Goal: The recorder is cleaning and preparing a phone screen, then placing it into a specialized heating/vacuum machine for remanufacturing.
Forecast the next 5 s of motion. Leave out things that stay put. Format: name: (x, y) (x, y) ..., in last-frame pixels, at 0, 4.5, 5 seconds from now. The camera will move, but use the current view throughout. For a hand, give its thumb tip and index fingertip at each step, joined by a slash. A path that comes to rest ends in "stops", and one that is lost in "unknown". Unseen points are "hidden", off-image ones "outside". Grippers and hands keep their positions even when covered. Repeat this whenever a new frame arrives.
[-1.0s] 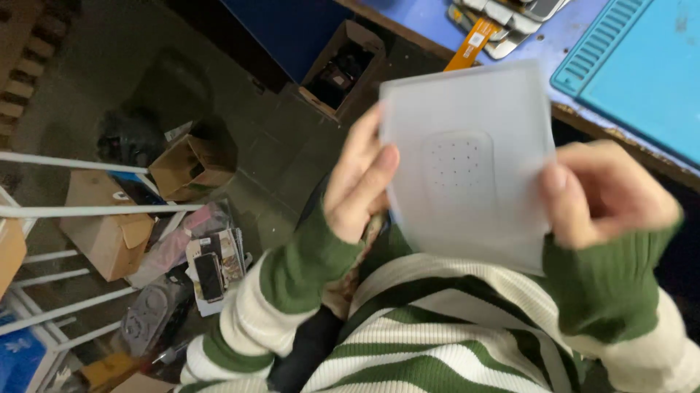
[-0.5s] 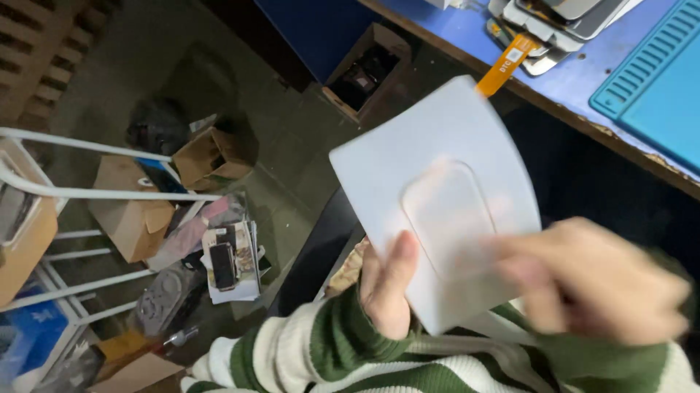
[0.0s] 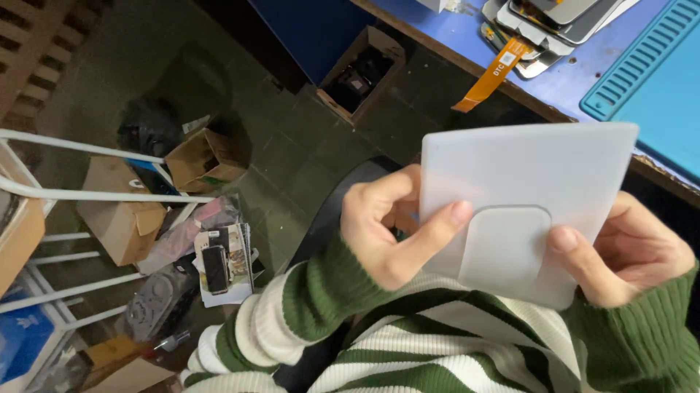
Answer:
translucent white silicone pad: (518, 210) outside outside
left hand: (464, 211)/(464, 198) outside outside

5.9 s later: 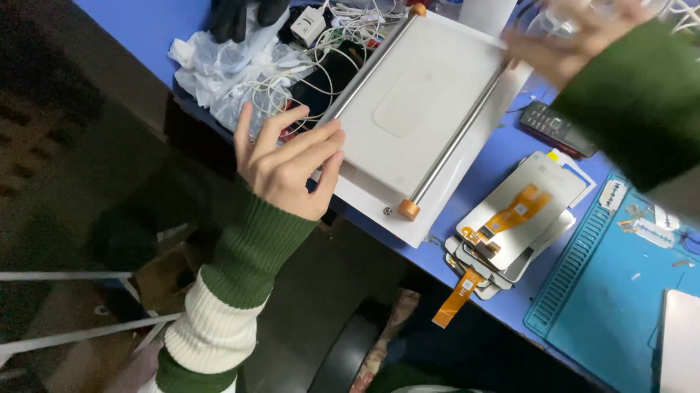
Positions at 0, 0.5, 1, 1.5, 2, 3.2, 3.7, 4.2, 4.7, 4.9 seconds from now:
phone screen with orange flex cable: (681, 344) (681, 344) (681, 344) (681, 344) (681, 344) outside (573, 177) (422, 88) (423, 96) (423, 99)
left hand: (339, 149)/(344, 144) (352, 154)/(348, 151) (348, 147)/(346, 142) (316, 145)/(333, 139) outside outside (465, 272)/(461, 268) (333, 112)/(342, 140) (346, 119)/(348, 142) (343, 109)/(351, 130)
right hand: (517, 109)/(463, 67) (549, 55)/(506, 35) (588, 34)/(576, 58) unknown

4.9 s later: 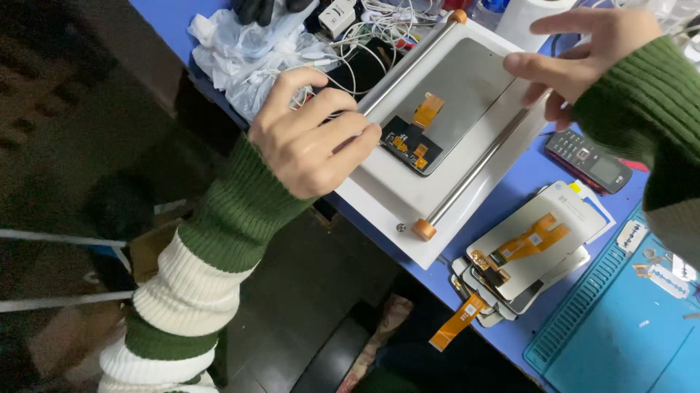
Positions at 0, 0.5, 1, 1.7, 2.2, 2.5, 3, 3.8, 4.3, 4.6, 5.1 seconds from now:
left hand: (363, 106)/(368, 129) (383, 132)/(372, 137) (372, 117)/(372, 138) (387, 179)/(371, 136) (395, 183)/(380, 138) (399, 180)/(380, 132) (404, 174)/(377, 130) (406, 325)/(385, 245) (359, 247)/(327, 175) (391, 189)/(384, 125) (398, 198)/(390, 133)
right hand: (505, 63)/(526, 42) (488, 56)/(494, 48) (490, 54)/(489, 52) (466, 167)/(440, 101) (454, 155)/(430, 96) (453, 179)/(427, 97) (454, 198)/(427, 102) (441, 182)/(422, 102) (444, 180)/(430, 100) (466, 151)/(452, 77) (462, 141)/(473, 62)

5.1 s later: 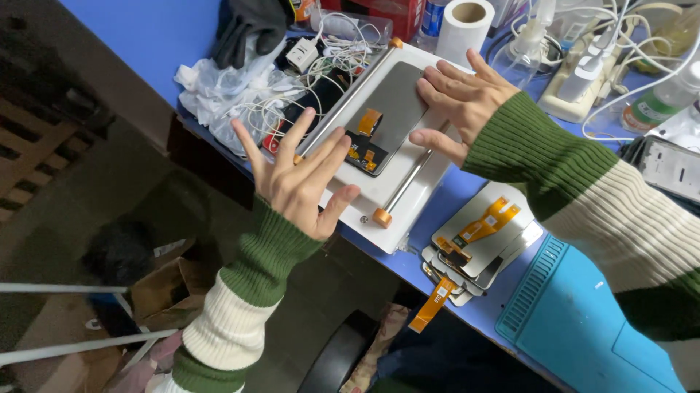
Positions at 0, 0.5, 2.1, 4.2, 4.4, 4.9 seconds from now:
left hand: (359, 194)/(352, 143) (330, 127)/(352, 66) (313, 161)/(320, 114) outside outside outside
right hand: (416, 145)/(419, 79) (413, 148)/(411, 80) (475, 161)/(478, 104) outside outside outside

